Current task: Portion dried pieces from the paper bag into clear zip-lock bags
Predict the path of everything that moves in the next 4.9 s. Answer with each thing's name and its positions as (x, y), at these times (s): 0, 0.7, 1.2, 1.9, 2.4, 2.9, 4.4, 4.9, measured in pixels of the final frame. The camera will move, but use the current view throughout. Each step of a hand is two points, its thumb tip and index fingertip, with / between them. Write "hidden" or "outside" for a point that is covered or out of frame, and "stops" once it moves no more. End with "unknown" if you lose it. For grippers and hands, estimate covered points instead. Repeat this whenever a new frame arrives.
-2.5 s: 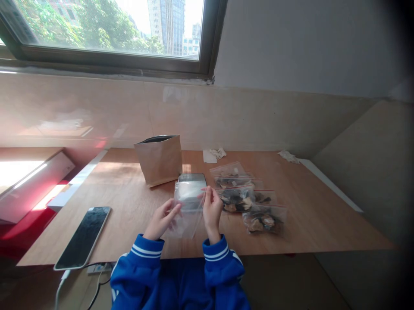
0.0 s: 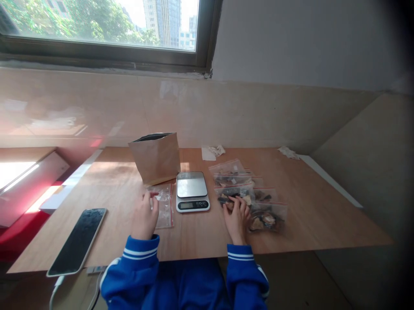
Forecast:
clear zip-lock bag: (162, 207) (144, 218) stops
zip-lock bag for dried pieces: (234, 196) (203, 201) (186, 205) (183, 208) (188, 207) (189, 210) hidden (169, 202)
left hand: (155, 198)/(157, 194) (169, 200)/(169, 196) (182, 204)/(177, 215) (185, 205)/(182, 217) (176, 205)/(169, 217) (176, 201)/(185, 203) unknown
right hand: (227, 205)/(230, 199) (222, 195)/(215, 190) (214, 195)/(209, 199) (185, 206)/(182, 218) (201, 200)/(206, 214) (208, 199)/(207, 214) (173, 212)/(171, 206) (171, 210)/(164, 196)

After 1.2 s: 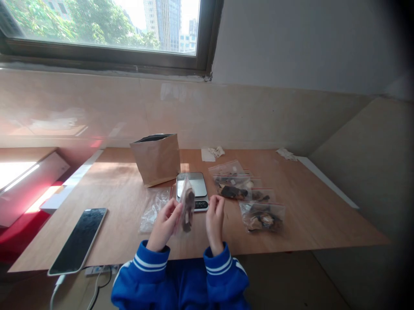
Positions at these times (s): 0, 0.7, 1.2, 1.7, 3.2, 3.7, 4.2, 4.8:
zip-lock bag for dried pieces: (187, 205) (184, 208) (189, 207) (190, 210) hidden (168, 202) (166, 203) (163, 199)
brown and tan dried piece: hidden hidden hidden hidden (173, 208) (173, 205) (173, 202) (177, 162)
left hand: (183, 204)/(178, 214) (185, 204)/(183, 216) (176, 205)/(170, 216) (176, 201)/(185, 203) unknown
right hand: (213, 196)/(209, 200) (185, 206)/(182, 217) (202, 200)/(206, 214) (208, 199)/(207, 214) (173, 212)/(171, 206) (172, 210)/(165, 196) (171, 205)/(165, 199) (175, 164)/(177, 158)

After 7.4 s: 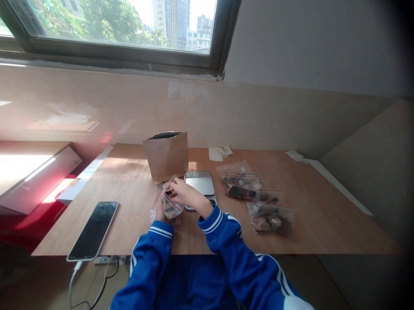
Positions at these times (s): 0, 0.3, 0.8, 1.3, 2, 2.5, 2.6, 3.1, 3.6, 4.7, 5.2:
long dark dried piece: (169, 192) (171, 193) (173, 195) (172, 195) (173, 184) (171, 130) (165, 135) (165, 133) (164, 134) hidden hidden
right hand: (172, 198)/(166, 192) (171, 200)/(169, 194) (169, 202)/(170, 195) (171, 199)/(167, 198) (174, 187)/(175, 183) (173, 134)/(176, 131) (168, 135)/(171, 132) (167, 133)/(169, 130) (164, 137)/(165, 134) (171, 203)/(167, 206) (170, 212)/(170, 208)

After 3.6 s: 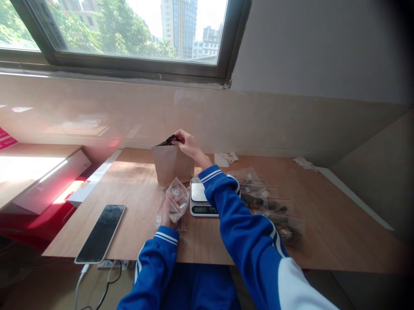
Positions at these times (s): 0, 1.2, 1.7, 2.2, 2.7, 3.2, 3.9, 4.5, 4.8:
dark dried piece with pale end: hidden hidden hidden (180, 214) (182, 200) (180, 194) (187, 153) (176, 141) (176, 148)
right hand: (173, 142)/(173, 139) (177, 208)/(174, 211) (176, 217)/(176, 213) (179, 227)/(179, 218) (179, 208)/(175, 202) (180, 198)/(172, 195) (188, 154)/(186, 149) (177, 141)/(175, 140) (177, 147)/(176, 152)

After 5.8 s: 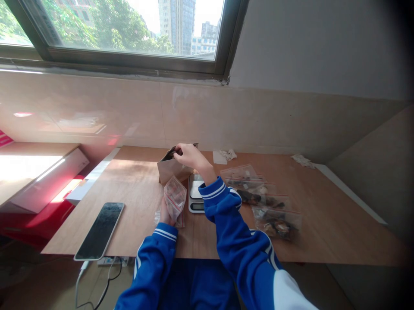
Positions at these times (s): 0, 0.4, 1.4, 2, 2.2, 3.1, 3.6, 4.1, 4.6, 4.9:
zip-lock bag for dried pieces: (174, 199) (175, 198) (176, 201) (171, 200) (171, 199) (188, 211) (211, 215) (187, 228) (170, 214) (164, 203)
brown paper bag: (176, 167) (174, 166) (173, 158) stops
left hand: (168, 192)/(175, 186) (168, 192)/(175, 186) (170, 192)/(181, 189) (171, 192)/(170, 185) (172, 192)/(171, 186) (183, 196)/(184, 194) (196, 195)/(199, 194) (175, 190)/(178, 196) (173, 207)/(173, 207) (163, 201)/(163, 202)
right hand: (175, 154)/(172, 154) (174, 149)/(174, 152) (173, 210)/(171, 204) (177, 140)/(176, 137) (177, 138)/(176, 135) (198, 187)/(195, 187) (223, 188)/(216, 185) (205, 193)/(200, 190) (197, 188)/(196, 183) (176, 208)/(181, 200)

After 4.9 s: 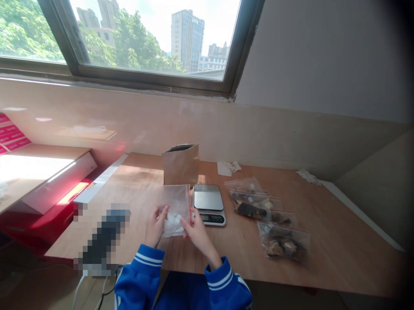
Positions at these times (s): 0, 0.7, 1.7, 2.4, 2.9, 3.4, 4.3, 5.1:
zip-lock bag for dried pieces: (252, 208) (252, 208) (238, 215) (187, 224) (194, 203) (191, 217) (187, 210) (183, 205)
left hand: (169, 208)/(168, 210) (167, 209)/(165, 205) (192, 218)/(195, 216) (187, 212)/(189, 222) (173, 204)/(171, 220) (179, 209)/(191, 205) (178, 199)/(184, 197) (180, 198)/(185, 195)
right hand: (182, 217)/(186, 209) (249, 213)/(246, 211) (226, 207)/(228, 209) (187, 217)/(189, 227) (214, 203)/(215, 215) (211, 207)/(208, 216) unknown

